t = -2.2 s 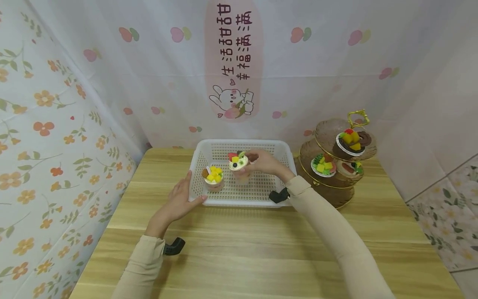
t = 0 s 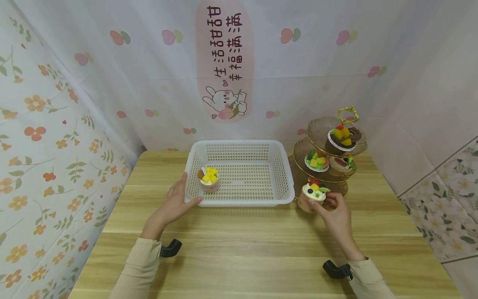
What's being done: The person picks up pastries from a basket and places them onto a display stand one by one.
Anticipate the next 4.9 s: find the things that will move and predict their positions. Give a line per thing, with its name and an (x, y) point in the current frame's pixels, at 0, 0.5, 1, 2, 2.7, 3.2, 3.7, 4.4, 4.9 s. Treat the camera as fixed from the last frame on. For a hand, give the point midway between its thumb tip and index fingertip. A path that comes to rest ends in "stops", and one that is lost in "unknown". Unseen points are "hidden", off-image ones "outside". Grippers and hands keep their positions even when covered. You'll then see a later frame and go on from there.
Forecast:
right hand: (321, 199) (323, 195) (322, 196) (324, 194) (325, 196) (325, 200) (323, 202) (307, 196) (257, 168)

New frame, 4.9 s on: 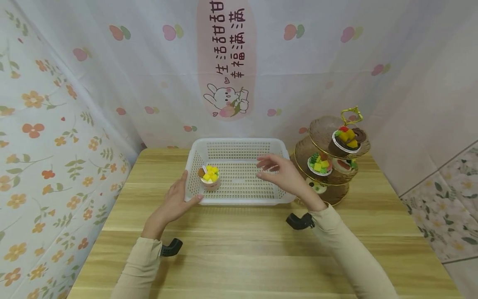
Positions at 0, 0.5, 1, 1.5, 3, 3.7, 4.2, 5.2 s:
cupcake with yellow mango topping: (209, 177) (209, 177) (210, 176) (210, 176) (243, 155) (289, 177) (323, 196) (342, 198)
right hand: (258, 167) (222, 161) (216, 174) (214, 176) (252, 156) (300, 178) (333, 202) (354, 201)

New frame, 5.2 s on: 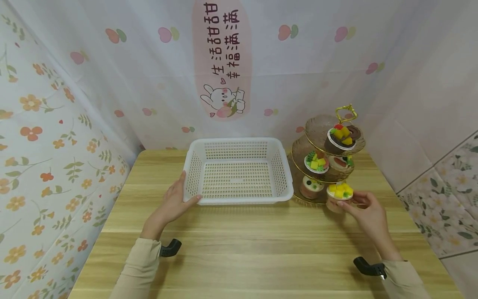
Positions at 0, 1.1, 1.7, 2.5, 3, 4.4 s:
cupcake with yellow mango topping: (339, 196) (335, 191) (334, 191) (326, 190) stops
right hand: (351, 198) (345, 192) (342, 190) (334, 190) (333, 189) (338, 198)

